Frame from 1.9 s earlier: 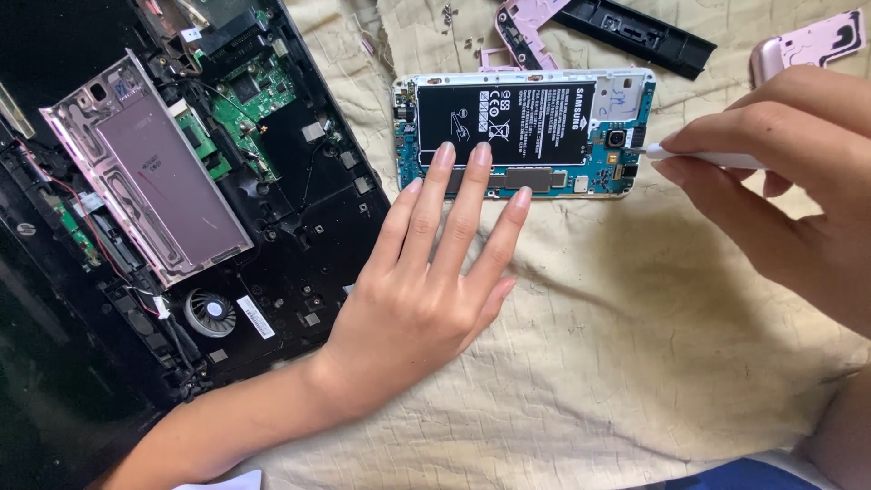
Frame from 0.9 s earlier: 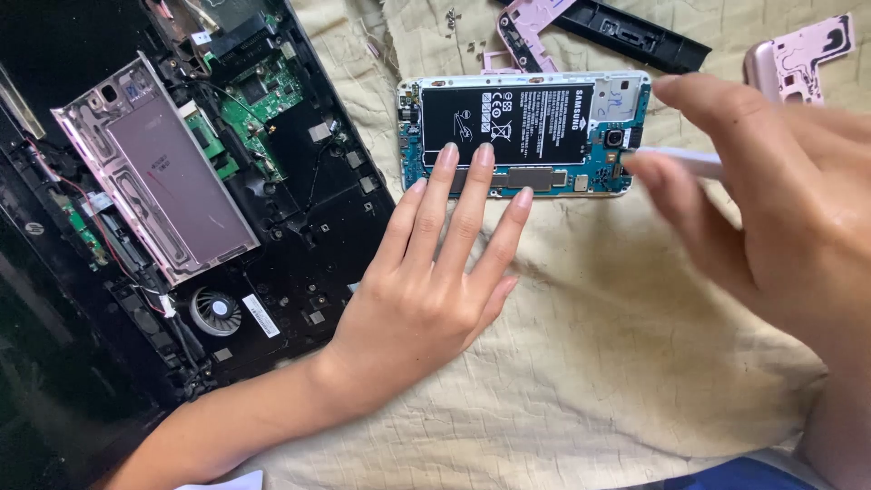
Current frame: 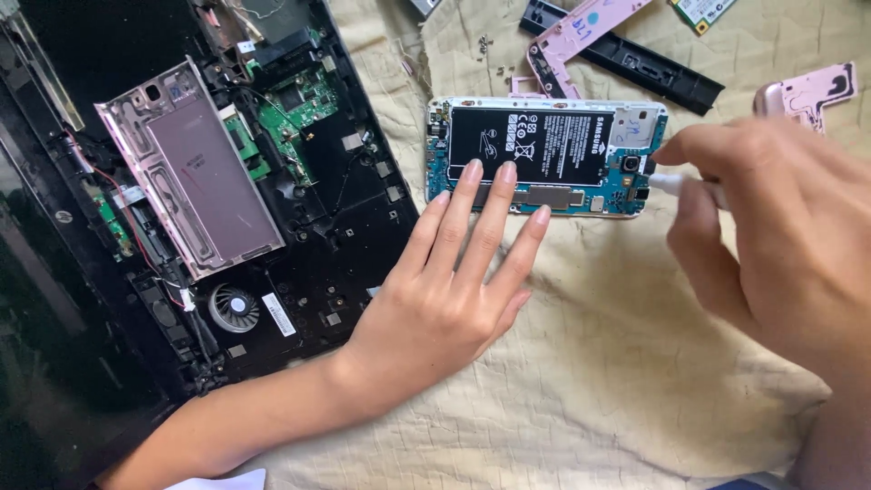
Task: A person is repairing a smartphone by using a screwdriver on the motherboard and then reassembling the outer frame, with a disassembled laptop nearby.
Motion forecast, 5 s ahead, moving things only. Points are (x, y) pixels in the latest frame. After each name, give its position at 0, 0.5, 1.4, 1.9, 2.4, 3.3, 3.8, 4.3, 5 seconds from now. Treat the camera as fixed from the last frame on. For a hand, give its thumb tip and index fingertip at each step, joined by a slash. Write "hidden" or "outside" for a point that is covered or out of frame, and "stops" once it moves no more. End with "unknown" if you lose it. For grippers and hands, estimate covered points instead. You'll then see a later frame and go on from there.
small white screwdriver: (705, 189) (715, 186) (727, 186) (714, 191) (714, 186) (703, 183) (707, 177) (717, 179) (704, 204)
left hand: (537, 282)/(546, 208) (536, 281)/(544, 209) (537, 281)/(543, 212) (537, 280)/(542, 211) (536, 279)/(540, 213) (531, 283)/(533, 220) stops
right hand: (693, 176)/(678, 147) (681, 175)/(684, 101) (687, 168)/(681, 134) (687, 194)/(671, 149) (679, 182)/(668, 135) (679, 182)/(650, 116) (689, 174)/(671, 95) (688, 167)/(671, 131) (676, 197)/(653, 185)

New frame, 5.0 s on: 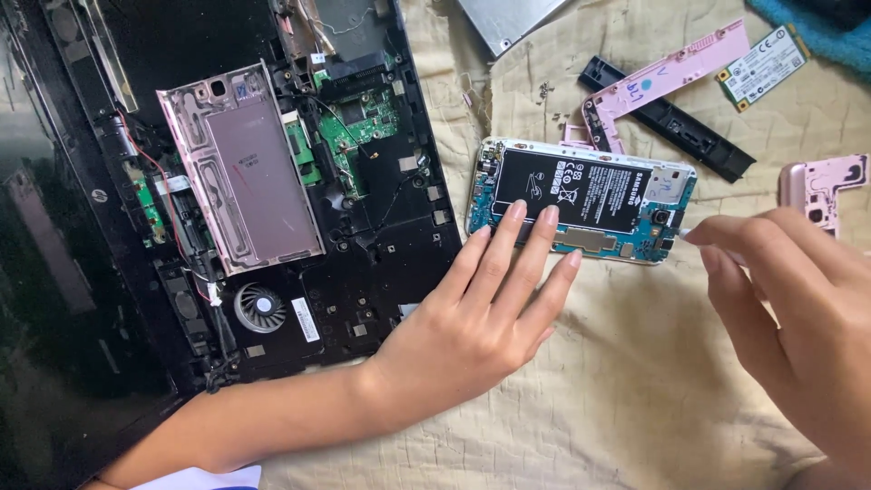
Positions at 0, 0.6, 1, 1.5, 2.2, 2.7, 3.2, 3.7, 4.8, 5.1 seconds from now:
small white screwdriver: (742, 261) (754, 250) (759, 246) (750, 256) (753, 252) (739, 257) (736, 252) (748, 249) (750, 269) (752, 266)
left hand: (561, 311)/(575, 254) (562, 317)/(574, 258) (559, 319)/(573, 258) (556, 312)/(571, 256) (555, 317)/(572, 259) (559, 318)/(574, 258) (558, 318)/(573, 259) (558, 326)/(572, 268) stops
right hand: (716, 251)/(693, 236) (717, 233)/(702, 199) (730, 239)/(728, 204) (720, 249)/(706, 206) (722, 236)/(702, 196) (717, 243)/(685, 189) (705, 244)/(688, 195) (721, 228)/(708, 191) (736, 278)/(715, 256) (738, 273)/(714, 253)

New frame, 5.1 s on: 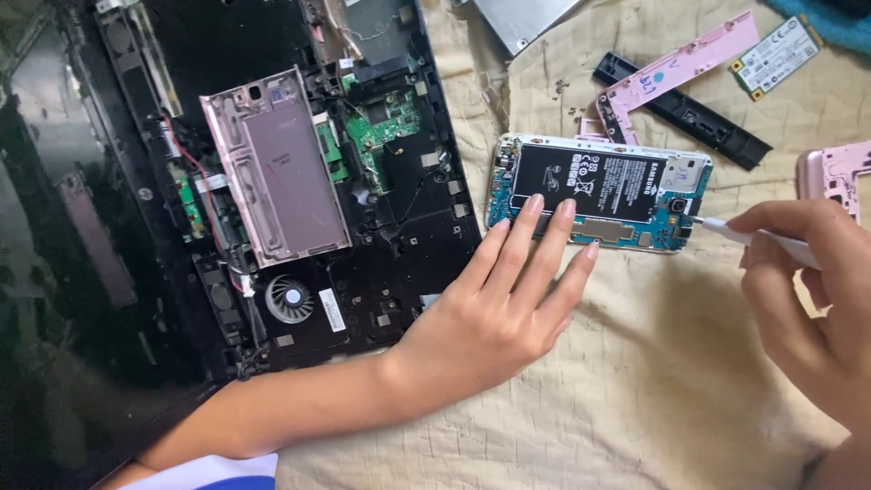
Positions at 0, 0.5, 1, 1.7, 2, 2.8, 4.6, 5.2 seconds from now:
left hand: (577, 307)/(590, 247) (561, 287)/(587, 239) stops
right hand: (759, 250)/(734, 232) (772, 251)/(745, 230) (784, 247)/(755, 236) (777, 247)/(756, 233) (778, 247)/(758, 231) (785, 253)/(764, 231) (766, 248)/(766, 232) (770, 245)/(765, 222)

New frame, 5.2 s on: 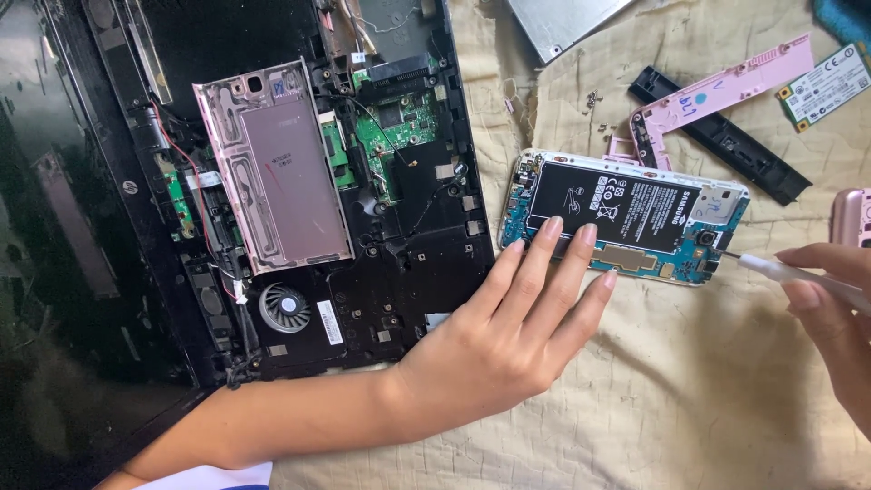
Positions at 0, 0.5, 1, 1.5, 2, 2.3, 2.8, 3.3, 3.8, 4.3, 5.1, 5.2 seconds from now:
right hand: (792, 279)/(787, 253) (796, 278)/(788, 256) (796, 279)/(786, 257) (796, 280)/(785, 257) (798, 284)/(783, 259) (787, 284)/(763, 244) (792, 273)/(786, 224) (783, 269)/(767, 240) (797, 271)/(783, 241) stops

